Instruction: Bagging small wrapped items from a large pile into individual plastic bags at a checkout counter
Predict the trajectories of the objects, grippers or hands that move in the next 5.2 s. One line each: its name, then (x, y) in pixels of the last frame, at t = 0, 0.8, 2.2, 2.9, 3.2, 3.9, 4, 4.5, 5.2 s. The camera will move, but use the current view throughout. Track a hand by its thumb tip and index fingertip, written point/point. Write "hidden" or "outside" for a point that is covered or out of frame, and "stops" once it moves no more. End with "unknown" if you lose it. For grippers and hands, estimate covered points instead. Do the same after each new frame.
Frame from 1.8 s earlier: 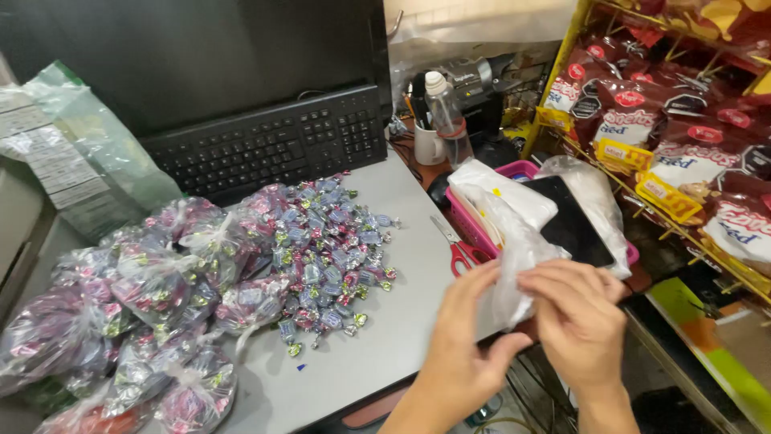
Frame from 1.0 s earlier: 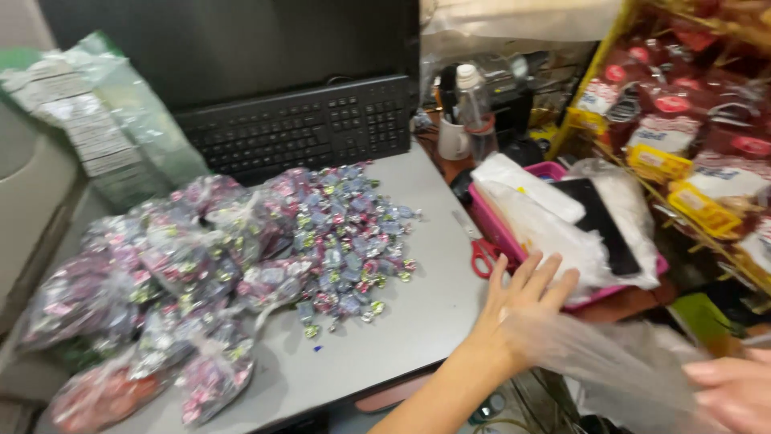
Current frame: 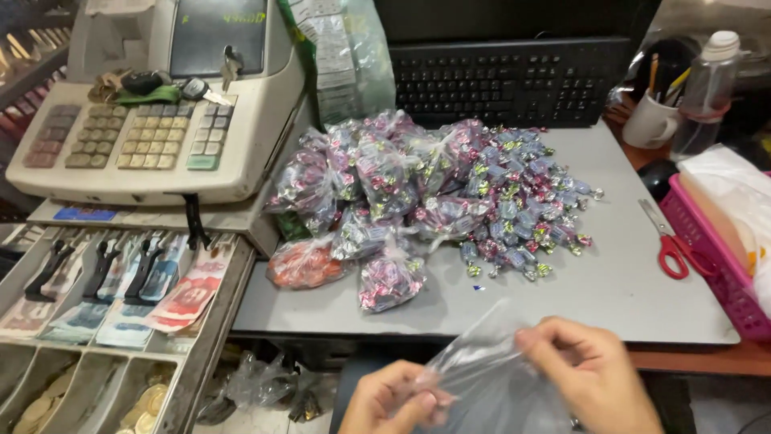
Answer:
clear plastic bag: (494, 380) (469, 362) (488, 391) (465, 396) (478, 393) (482, 384) (489, 383) (494, 351) (513, 267)
wrapped candy: hidden hidden hidden (547, 250) (485, 375) hidden hidden hidden hidden
wrapped candy: hidden hidden hidden hidden hidden (585, 267) (571, 299) hidden hidden
left hand: (435, 398)/(438, 381) (454, 412)/(448, 376) (437, 401)/(424, 409) (422, 398)/(453, 372) (456, 392)/(471, 352) (484, 410)/(470, 341) (491, 408)/(476, 341) (450, 364)/(474, 325) (509, 295)/(493, 226)
right hand: (518, 340)/(525, 361) (450, 416)/(454, 374) (529, 366)/(552, 379) (541, 256)/(543, 233) (492, 381)/(478, 371) (587, 279)/(581, 257) (577, 313)/(567, 297) (488, 268)/(495, 258) (532, 268)/(539, 253)

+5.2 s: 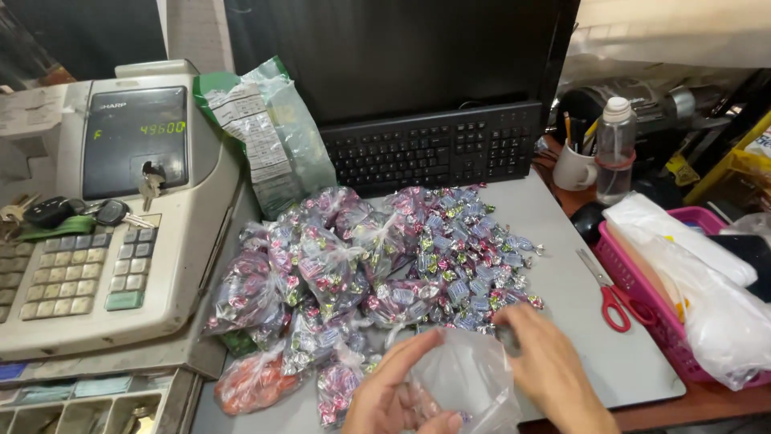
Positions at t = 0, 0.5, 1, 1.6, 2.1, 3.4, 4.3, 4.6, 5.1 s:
clear plastic bag: (464, 383) (449, 352) (399, 339) (457, 332) (440, 328) (423, 327) (462, 327) (456, 328) (468, 331)
wrapped candy: (507, 336) (531, 322) hidden hidden hidden hidden hidden hidden hidden
wrapped candy: hidden hidden (445, 315) (507, 255) (428, 319) hidden hidden hidden hidden
left hand: (462, 421)/(440, 334) (453, 378)/(432, 303) (388, 360)/(360, 285) (458, 341)/(443, 280) (437, 339)/(417, 269) (412, 344)/(387, 271) (452, 340)/(437, 276) (447, 337)/(432, 275) (458, 341)/(442, 276)
right hand: (489, 347)/(494, 328) (548, 343)/(579, 353) (447, 329)/(434, 295) (504, 265)/(501, 245) (467, 292)/(461, 262) (451, 360)/(435, 326) (506, 292)/(493, 283) (529, 284)/(525, 282) (528, 283)/(530, 274)

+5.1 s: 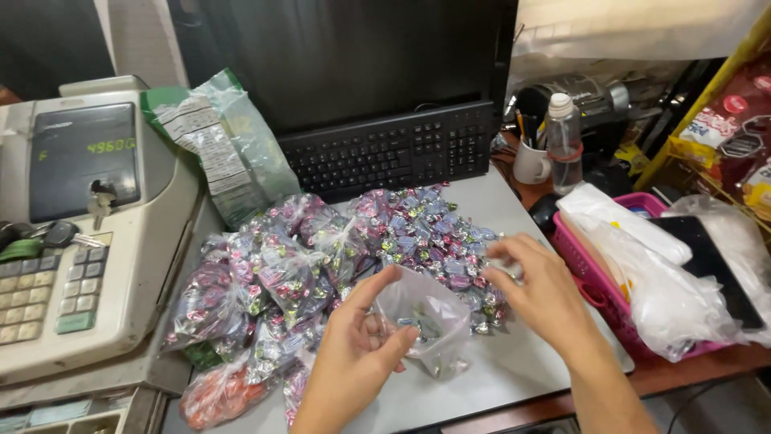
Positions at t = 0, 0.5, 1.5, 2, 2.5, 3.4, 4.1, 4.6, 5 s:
clear plastic bag: (424, 321) (428, 324) (425, 327) (420, 327) (414, 328) (407, 330) (411, 331) (425, 334) (402, 332)
left hand: (414, 330)/(398, 270) (419, 332)/(407, 274) (425, 338)/(409, 273) (417, 344)/(396, 273) (408, 341)/(387, 275) (397, 342)/(374, 275) (403, 344)/(383, 277) (425, 351)/(406, 282) (394, 349)/(369, 278)
right hand: (485, 271)/(487, 263) (513, 274)/(529, 268) (445, 308)/(443, 285) (514, 289)/(534, 293) (491, 287)/(500, 285) (465, 308)/(465, 292) (473, 304)/(480, 300) (453, 323)/(483, 326) (465, 351)/(480, 342)

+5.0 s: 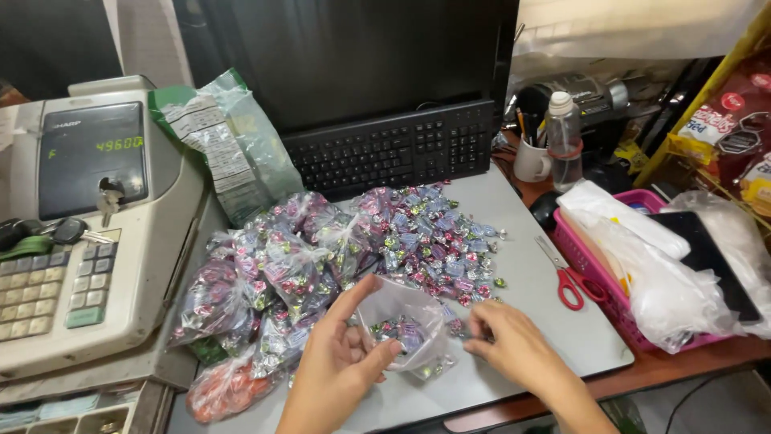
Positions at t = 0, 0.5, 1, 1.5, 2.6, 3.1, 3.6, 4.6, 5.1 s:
clear plastic bag: (405, 328) (409, 332) (417, 333) (385, 340) (407, 335) (440, 318) (408, 324) (406, 332) (413, 328)
wrapped candy: hidden hidden hidden hidden (467, 296) (475, 265) hidden hidden hidden
left hand: (397, 344)/(372, 276) (402, 349)/(376, 281) (415, 351)/(391, 279) (371, 352)/(346, 287) (403, 349)/(371, 280) (440, 332)/(413, 262) (402, 339)/(370, 269) (403, 347)/(372, 276) (409, 344)/(376, 272)
right hand: (466, 348)/(481, 339) (446, 291)/(455, 289) (491, 300)/(494, 306) (471, 328)/(464, 329) (460, 309)/(461, 282) (477, 282)/(487, 269) (520, 325)/(524, 320) (483, 335)/(489, 339) (453, 304)/(457, 302)

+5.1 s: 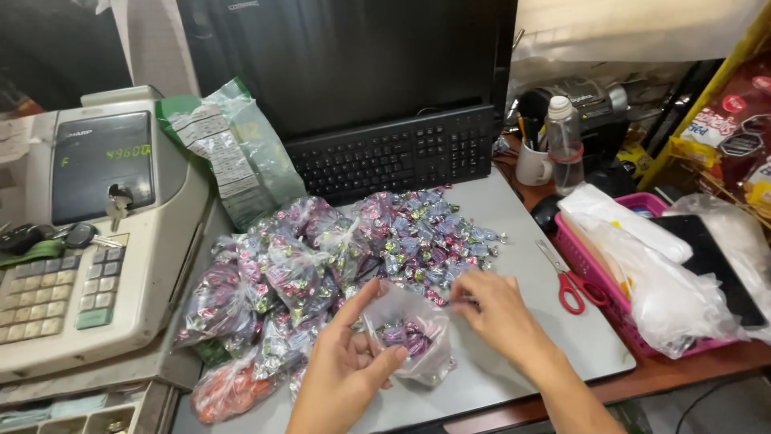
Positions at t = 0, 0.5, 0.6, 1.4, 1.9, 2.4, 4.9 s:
clear plastic bag: (408, 334) (429, 337) (419, 335) (428, 333) (423, 333) (435, 335) (447, 352)
wrapped candy: (460, 301) (452, 307) (423, 327) hidden hidden hidden hidden
wrapped candy: hidden hidden hidden hidden (483, 347) (510, 322) hidden
left hand: (404, 350)/(372, 278) (432, 349)/(405, 280) (417, 348)/(392, 279) (429, 344)/(403, 272) (424, 345)/(393, 274) (441, 360)/(413, 276) unknown
right hand: (451, 310)/(455, 308) (448, 317)/(452, 307) (444, 281)/(438, 268) (452, 286)/(448, 276) (482, 290)/(481, 290) (501, 336)/(527, 342) (491, 375)/(479, 356)

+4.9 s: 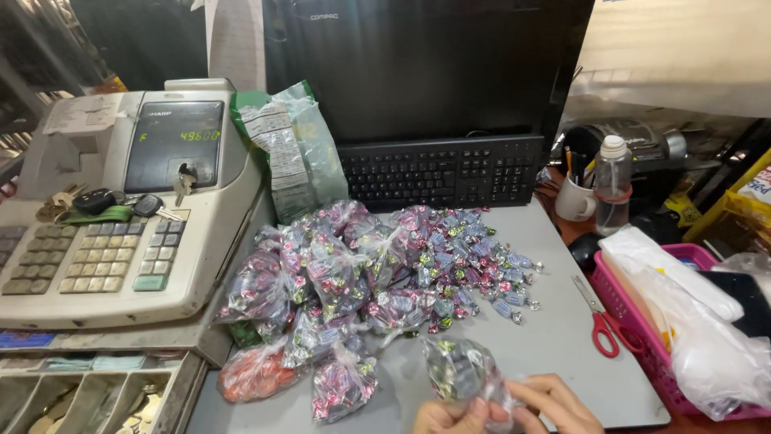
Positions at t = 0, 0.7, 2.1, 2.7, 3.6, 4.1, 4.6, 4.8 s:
clear plastic bag: (464, 374) (497, 428) (469, 418) (388, 350) stops
clear plastic bag: hidden hidden hidden hidden (748, 338) (610, 397) (539, 408) (511, 411)
right hand: (515, 405)/(505, 384) (497, 390)/(493, 388) (483, 381)/(480, 386) (471, 396)/(463, 379) outside/(765, 384) outside (566, 417)/(588, 388) outside/(556, 422)

